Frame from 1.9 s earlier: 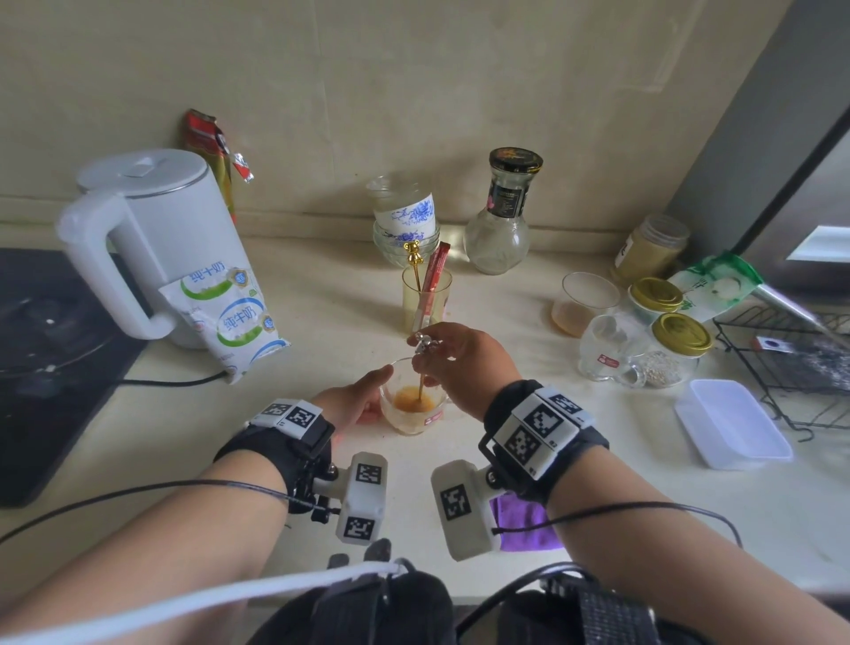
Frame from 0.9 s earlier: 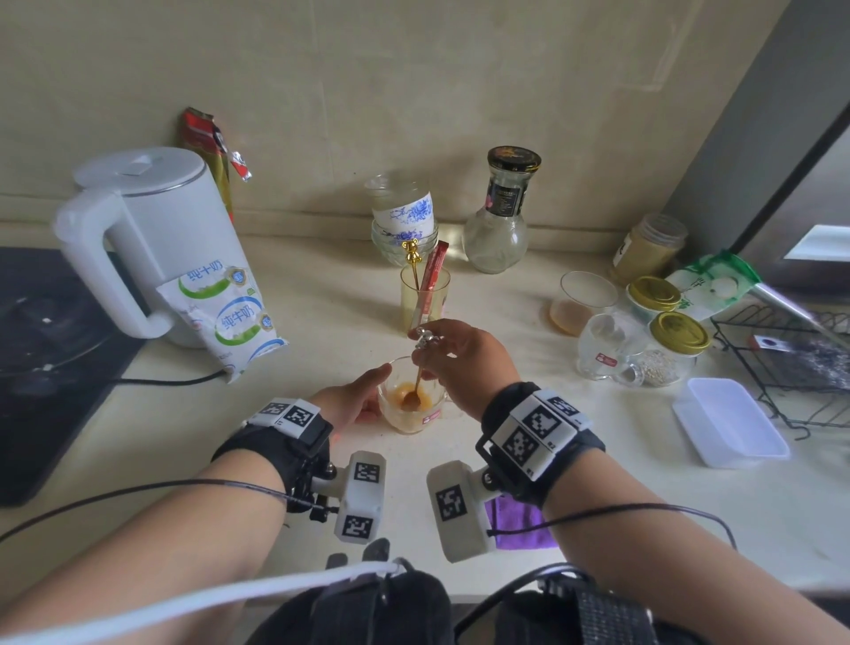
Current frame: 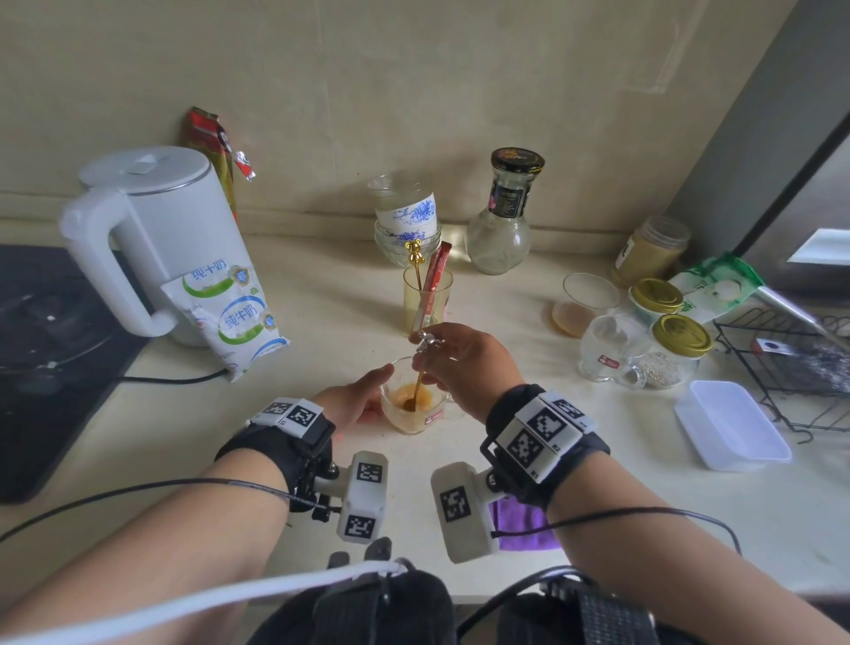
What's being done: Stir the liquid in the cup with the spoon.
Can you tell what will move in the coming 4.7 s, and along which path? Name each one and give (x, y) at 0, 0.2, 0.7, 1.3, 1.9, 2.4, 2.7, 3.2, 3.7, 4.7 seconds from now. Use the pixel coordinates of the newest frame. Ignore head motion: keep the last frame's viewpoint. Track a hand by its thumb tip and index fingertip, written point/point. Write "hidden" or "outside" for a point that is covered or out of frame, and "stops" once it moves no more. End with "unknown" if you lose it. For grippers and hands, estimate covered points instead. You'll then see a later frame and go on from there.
metal spoon with ornamental top: (420, 378) (425, 377) (421, 377) (429, 378) (422, 378) (417, 375) (417, 384) (416, 380) (413, 372) (403, 366)

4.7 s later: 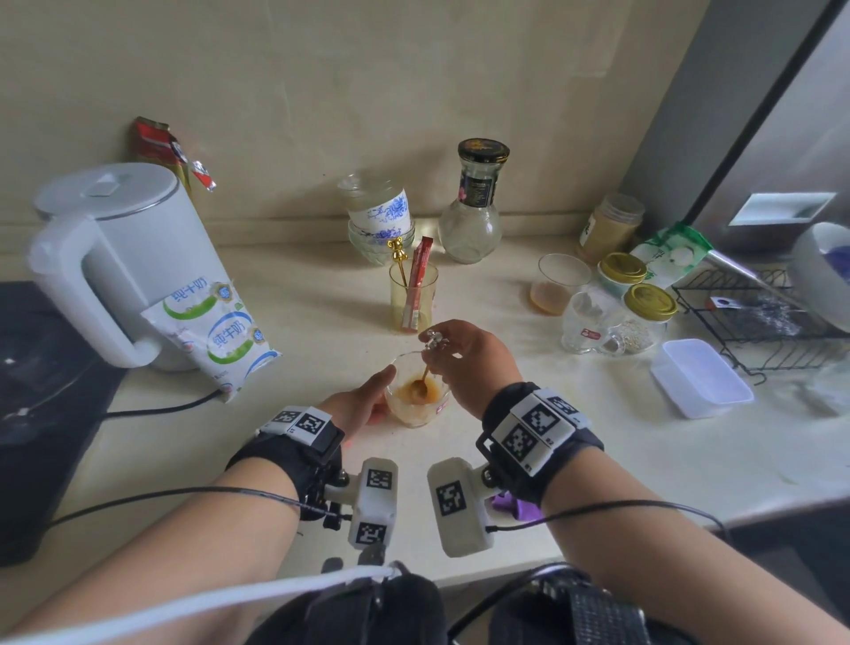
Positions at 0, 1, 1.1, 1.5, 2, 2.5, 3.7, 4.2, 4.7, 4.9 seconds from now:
metal spoon with ornamental top: (428, 368) (443, 361) (439, 361) (449, 362) (449, 365) (457, 372) (446, 364) (457, 363) (482, 372) (470, 371)
clear glass mug with handle: (416, 392) (421, 385) (422, 386) (431, 387) (438, 389) (442, 399) (431, 399) (438, 399) (447, 400) (448, 398)
left hand: (391, 367)/(396, 403) (393, 367)/(399, 404) (394, 367)/(401, 403) (403, 369)/(408, 402) (411, 370)/(415, 408) (415, 380)/(419, 420) (404, 378)/(407, 415) (409, 379)/(413, 416) (418, 379)/(422, 418) (417, 376)/(420, 415)
right hand: (425, 350)/(418, 340) (433, 344)/(425, 336) (432, 344)/(424, 335) (439, 344)/(432, 335) (438, 346)/(432, 338) (443, 354)/(436, 347) (437, 346)/(430, 337) (446, 345)/(439, 335) (465, 349)/(457, 339) (459, 353)/(448, 342)

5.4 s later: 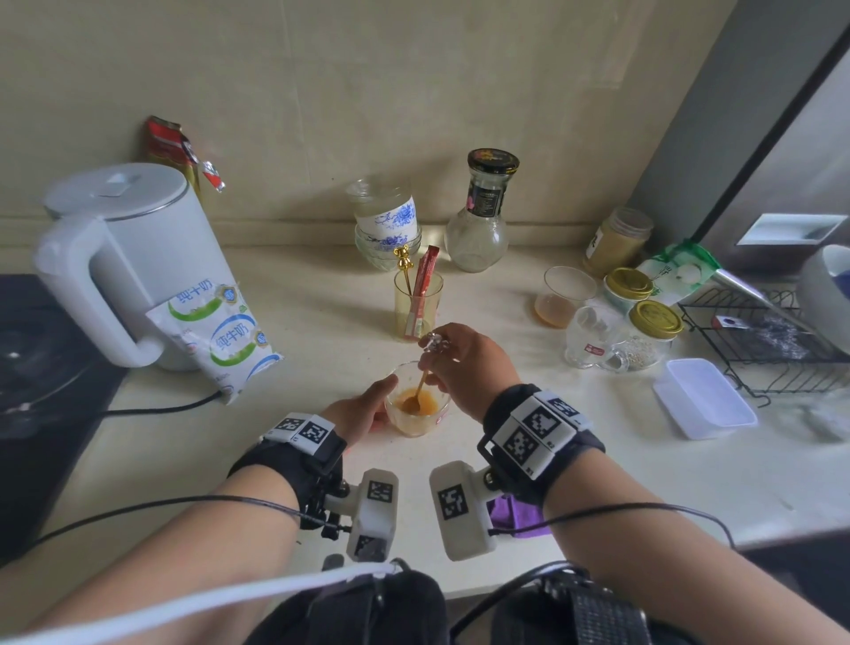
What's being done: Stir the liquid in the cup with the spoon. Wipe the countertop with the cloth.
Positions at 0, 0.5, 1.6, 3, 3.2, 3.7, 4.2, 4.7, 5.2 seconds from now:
metal spoon with ornamental top: (424, 376) (448, 371) (350, 411) stops
clear glass mug with handle: (416, 400) (435, 399) (323, 428) stops
purple cloth: (519, 515) (519, 515) (519, 515) (519, 515) (519, 515) (519, 515) (383, 523) (407, 481) (432, 461)
left hand: (393, 377)/(396, 416) (412, 374)/(413, 413) (441, 446)/(445, 486) (442, 466)/(450, 477) (441, 466)/(448, 476) (407, 479)/(409, 485) (356, 476)/(356, 476) (307, 487)/(305, 488) (322, 481)/(320, 484)
right hand: (423, 354)/(419, 347) (462, 348)/(460, 340) (523, 424)/(529, 401) (504, 449)/(505, 429) (490, 445)/(491, 427) (426, 487)/(421, 482) (395, 528)/(372, 508) (392, 495)/(399, 469) (424, 481)/(431, 456)

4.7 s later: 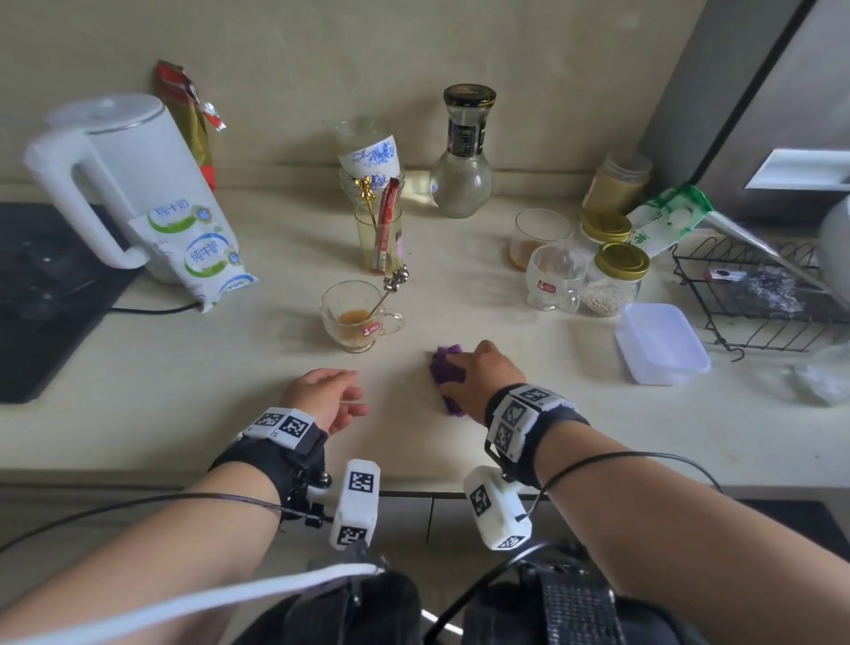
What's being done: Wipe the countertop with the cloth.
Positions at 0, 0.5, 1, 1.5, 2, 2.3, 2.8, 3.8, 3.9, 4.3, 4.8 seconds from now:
purple cloth: (450, 374) (470, 356) (503, 355) (548, 357) (583, 348) (566, 357) (597, 344) (586, 267) (563, 260) (532, 252) (492, 249)
left hand: (356, 376)/(354, 378) (371, 371)/(368, 373) (432, 370)/(431, 371) (466, 338)/(464, 338) (497, 340)/(499, 336) (501, 344)/(507, 340) (496, 342)/(501, 341) (462, 290)/(460, 290) (452, 283)/(450, 283) (425, 279)/(425, 280) (404, 277)/(403, 284)
right hand: (443, 382)/(445, 359) (473, 369)/(477, 347) (502, 368)/(506, 351) (543, 367)/(546, 352) (569, 366)/(560, 347) (542, 379)/(528, 360) (567, 362)/(549, 345) (570, 272)/(562, 278) (551, 278)/(542, 275) (535, 276)/(528, 266) (497, 278)/(484, 268)

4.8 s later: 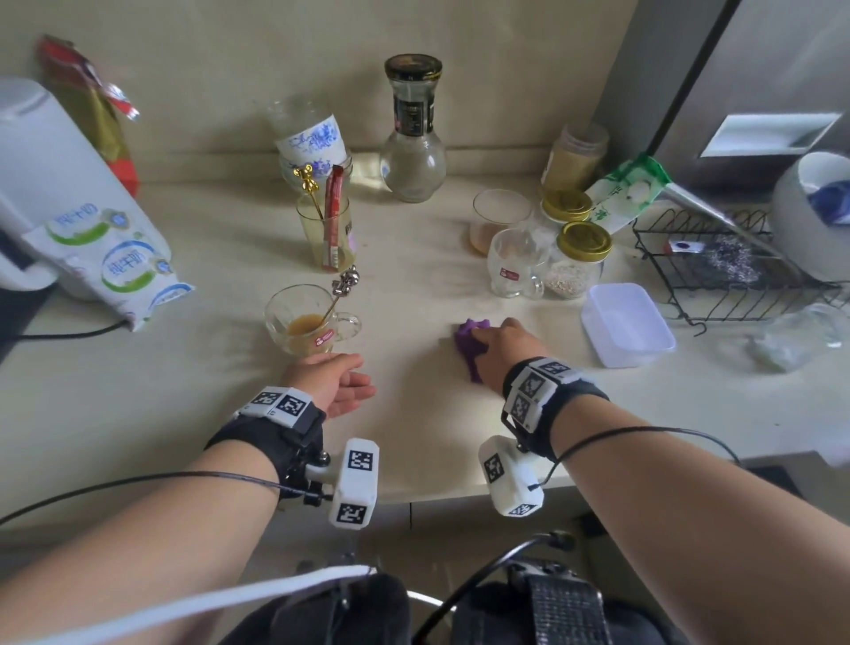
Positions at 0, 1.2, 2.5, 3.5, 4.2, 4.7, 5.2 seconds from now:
metal spoon with ornamental top: (332, 307) (397, 365) (453, 409) (458, 418) (479, 424) (518, 437) (555, 451)
clear glass mug with handle: (303, 321) (363, 379) (409, 421) (413, 426) (435, 437) (477, 455) (518, 490)
purple cloth: (471, 344) (420, 374) (458, 313) (455, 314) (452, 371) (482, 382) (501, 385)
yellow tinted drinking glass: (327, 234) (327, 234) (407, 286) (396, 289) (429, 298) stops
left hand: (362, 356)/(360, 364) (337, 366)/(341, 365) (393, 361)/(397, 386) (397, 367)/(404, 386) (418, 378)/(420, 395) (451, 394)/(450, 405) (478, 418)/(479, 428)
right hand: (482, 358)/(467, 338) (425, 381)/(410, 363) (469, 335)/(455, 296) (472, 326)/(456, 296) (440, 397)/(449, 395) (486, 396)/(487, 374) (514, 408)/(501, 415)

